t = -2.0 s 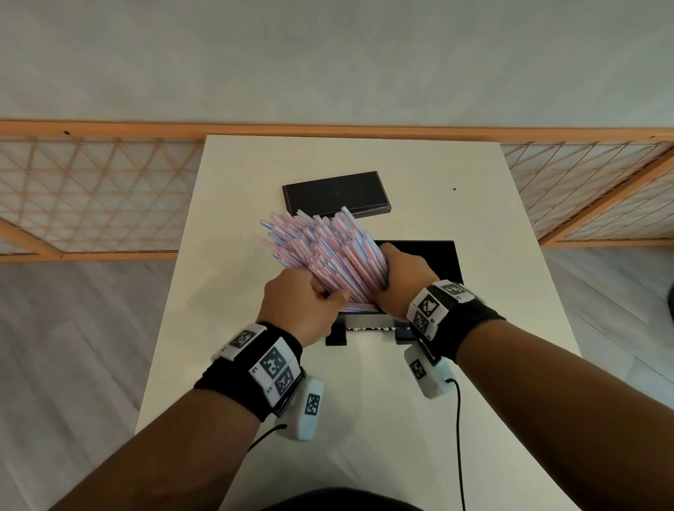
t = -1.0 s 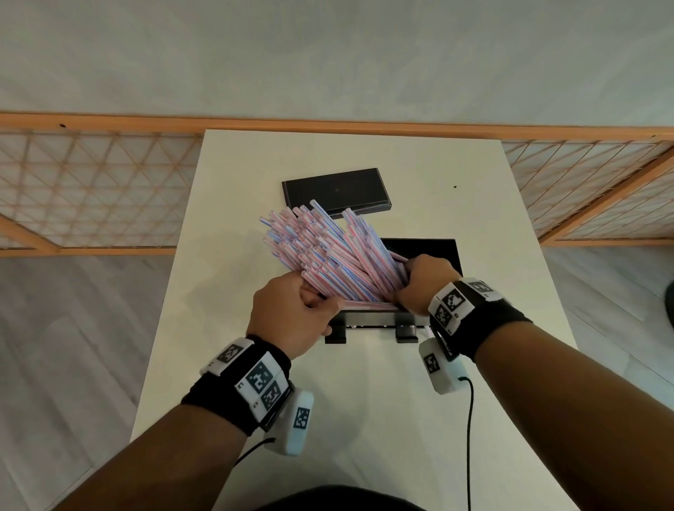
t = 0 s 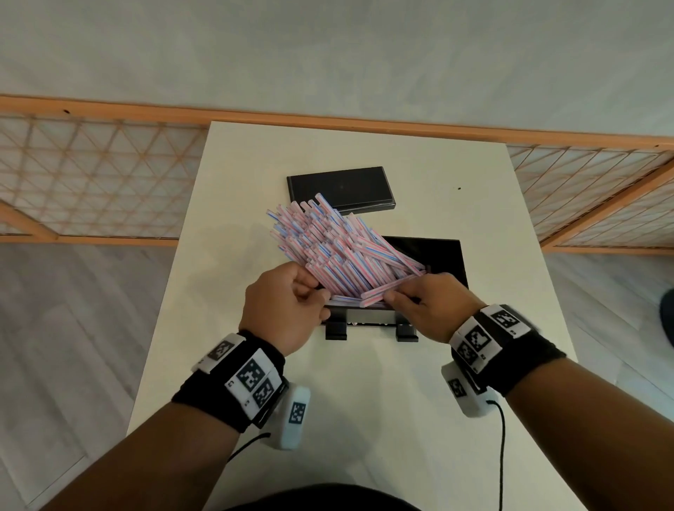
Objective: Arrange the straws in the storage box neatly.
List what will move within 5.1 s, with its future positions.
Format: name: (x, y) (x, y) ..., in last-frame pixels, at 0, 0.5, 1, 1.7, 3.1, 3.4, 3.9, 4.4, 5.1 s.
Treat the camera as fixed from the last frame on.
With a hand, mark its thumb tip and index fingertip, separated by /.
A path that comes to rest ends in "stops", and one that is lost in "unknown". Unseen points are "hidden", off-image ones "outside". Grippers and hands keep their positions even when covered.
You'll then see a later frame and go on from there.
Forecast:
bundle of pink and blue striped straws: (341, 255) (341, 254) (338, 253) (343, 253) (336, 229) (342, 249) (340, 248) (347, 255) (349, 257)
left hand: (321, 293)/(315, 292) (341, 300)/(337, 301) (352, 312)/(344, 310) (325, 277)/(317, 278) (364, 243)/(381, 243) (343, 254)/(321, 238) (360, 266)/(339, 295) (338, 280)/(322, 287) (303, 281)/(298, 288)
right hand: (386, 292)/(407, 313) (389, 292)/(396, 292) (396, 273)/(404, 272) (381, 297)/(406, 306) (375, 264)/(372, 232) (383, 279)/(379, 227) (394, 269)/(391, 250) (388, 290)/(422, 275) (382, 291)/(406, 310)

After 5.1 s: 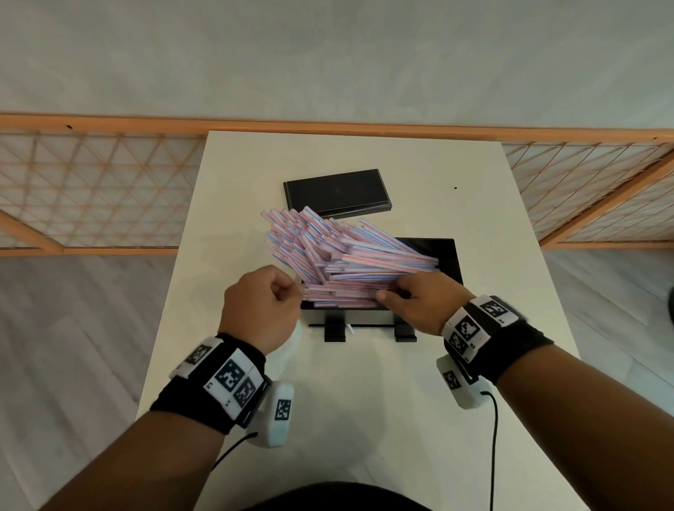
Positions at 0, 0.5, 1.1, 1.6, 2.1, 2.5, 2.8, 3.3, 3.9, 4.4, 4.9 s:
bundle of pink and blue striped straws: (343, 259) (343, 257) (341, 253) (340, 253) (341, 254) (343, 252) (341, 245) (342, 249) (349, 260) (344, 259) (339, 260)
left hand: (299, 284)/(294, 291) (310, 278)/(311, 289) (304, 288)/(303, 284) (306, 282)/(297, 282) (313, 283)/(311, 296) (313, 279)/(305, 283) (321, 271)/(304, 275) (295, 252)/(290, 264) (300, 214)/(297, 229) (322, 232)/(312, 246) (290, 191)/(316, 211)
right hand: (378, 292)/(403, 310) (360, 295)/(369, 292) (342, 300)/(337, 273) (342, 294)/(339, 292) (342, 310)/(350, 299) (332, 316)/(333, 291) (311, 319)/(313, 278) (324, 313)/(329, 296) (392, 290)/(393, 281) (396, 278)/(389, 255) (345, 270)/(363, 276)

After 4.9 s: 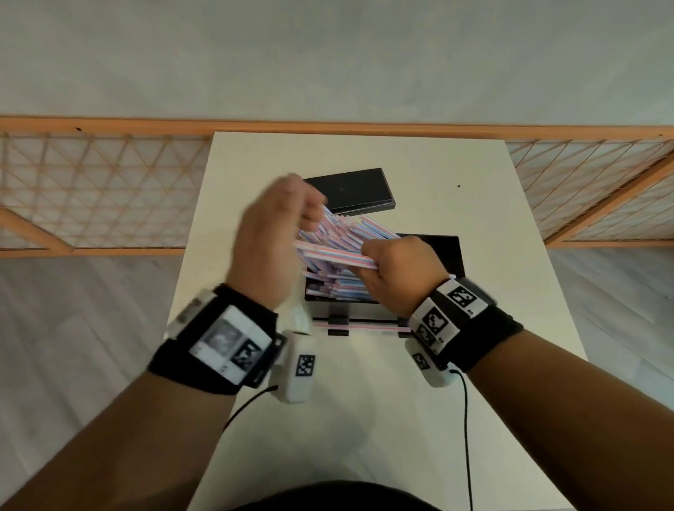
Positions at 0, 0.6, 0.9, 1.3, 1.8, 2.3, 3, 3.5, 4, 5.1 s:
left hand: (296, 187)/(321, 207) (302, 274)/(306, 269) (310, 270)/(305, 277) (310, 271)/(309, 271) (308, 273)/(304, 272) (309, 273)/(309, 280) (335, 270)/(321, 249) (349, 279)/(323, 250) (339, 269)/(316, 262) (338, 289)/(319, 285)
right hand: (350, 265)/(368, 272) (377, 285)/(401, 270) (377, 285)/(394, 289) (364, 291)/(373, 289) (358, 309)/(361, 294) (354, 313)/(371, 301) (353, 318)/(368, 300) (346, 323)/(374, 298) stops

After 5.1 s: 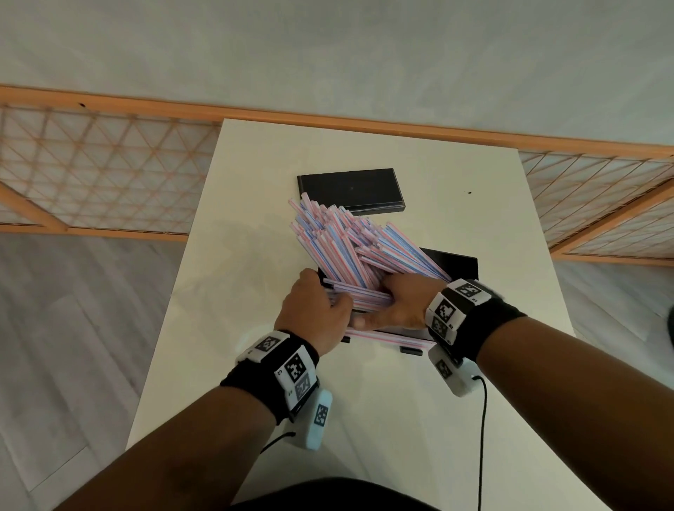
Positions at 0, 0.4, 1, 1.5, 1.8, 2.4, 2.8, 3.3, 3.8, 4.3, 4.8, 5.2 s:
bundle of pink and blue striped straws: (358, 253) (364, 257) (359, 273) (356, 272) (355, 274) (353, 273) (352, 266) (365, 262) (336, 267) (336, 271) (340, 276) (341, 277)
black straw storage box: (396, 289) (399, 292) (398, 301) (394, 302) stops
left hand: (346, 291)/(327, 286) (337, 302)/(329, 298) (340, 324)/(339, 329) (358, 323)/(348, 299) (354, 311)/(339, 306) (331, 284)/(303, 298) (357, 247)/(321, 219) (390, 259)/(364, 238) (304, 211)/(302, 229) (300, 202)/(297, 235) (317, 230)/(297, 247) (326, 250)/(291, 252)
right hand: (353, 323)/(380, 303) (395, 338)/(392, 316) (395, 338)/(387, 331) (389, 337)/(404, 302) (394, 311)/(407, 295) (394, 309)/(412, 282) (375, 307)/(399, 281) (350, 299)/(373, 259) (350, 304)/(377, 276) (329, 318)/(355, 284) (342, 317)/(366, 293) (370, 303)/(382, 271)

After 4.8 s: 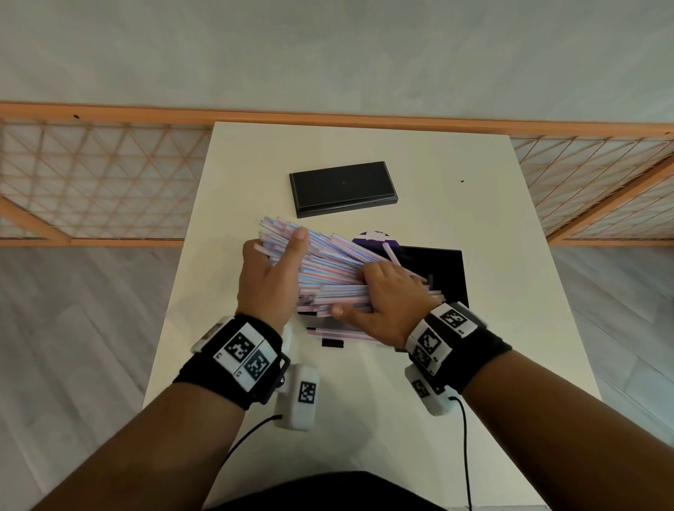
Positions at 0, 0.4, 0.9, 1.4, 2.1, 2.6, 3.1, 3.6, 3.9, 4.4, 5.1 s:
left hand: (303, 222)/(288, 241) (315, 243)/(282, 247) (311, 239)/(282, 247) (308, 233)/(294, 249) (311, 230)/(310, 245) (312, 237)/(287, 242) (300, 231)/(287, 247) (314, 238)/(298, 240) (310, 241)/(296, 243) (321, 241)/(308, 236) (317, 248)/(305, 235)
right hand: (334, 307)/(359, 284) (361, 292)/(374, 262) (373, 293)/(365, 278) (343, 283)/(336, 297) (339, 312)/(352, 284) (318, 323)/(334, 281) (304, 315)/(330, 280) (333, 322)/(345, 296) (333, 320)/(344, 287) (330, 327)/(343, 292) (336, 307)/(370, 299)

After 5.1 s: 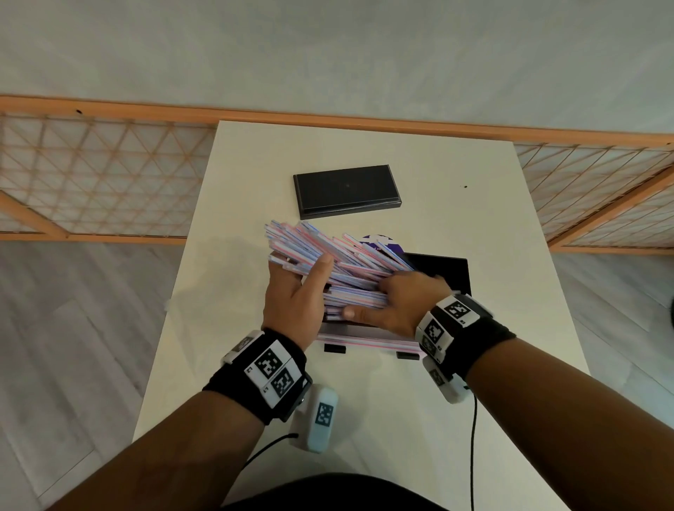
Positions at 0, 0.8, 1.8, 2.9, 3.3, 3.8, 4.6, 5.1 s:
bundle of pink and blue striped straws: (343, 268) (346, 269) (359, 280) (356, 278) (355, 275) (355, 276) (348, 273) (348, 274)
few loose pink striped straws: (369, 342) (369, 342) (364, 346) (389, 318) hidden hidden hidden hidden
left hand: (324, 252)/(310, 238) (355, 293)/(329, 265) (356, 302)/(326, 270) (327, 256)/(326, 248) (368, 311)/(328, 265) (346, 298)/(321, 269) (338, 280)/(335, 272) (343, 259)/(331, 251)
right hand: (341, 311)/(374, 303) (379, 321)/(392, 302) (396, 384)/(393, 375) (435, 328)/(441, 323) (390, 331)/(409, 334) (392, 334)/(418, 317) (372, 317)/(394, 298) (366, 342)/(383, 299)

